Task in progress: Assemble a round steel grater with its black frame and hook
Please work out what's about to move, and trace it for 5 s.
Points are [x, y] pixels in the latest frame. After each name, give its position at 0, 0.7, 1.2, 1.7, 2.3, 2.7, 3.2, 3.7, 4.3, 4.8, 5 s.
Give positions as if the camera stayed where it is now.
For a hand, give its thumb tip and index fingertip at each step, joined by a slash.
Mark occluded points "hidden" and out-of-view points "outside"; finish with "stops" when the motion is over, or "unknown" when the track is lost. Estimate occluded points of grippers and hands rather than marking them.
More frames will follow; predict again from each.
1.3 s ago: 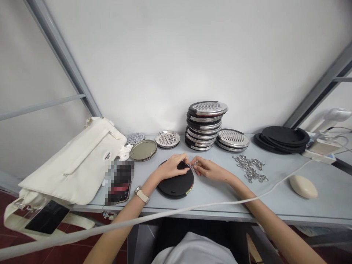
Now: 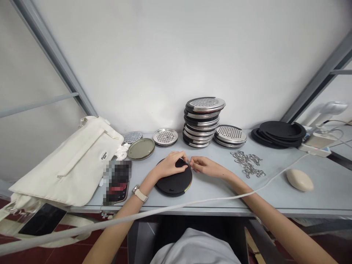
right hand: [190, 163]/[195, 169] [189, 164]/[195, 169] [188, 163]/[194, 169] [189, 164]/[194, 170] [189, 163]/[195, 169] [189, 162]/[196, 169] [190, 163]/[194, 170] [191, 169]/[193, 172] [192, 172]/[193, 176] [191, 169]/[192, 175] [190, 168]/[189, 173]

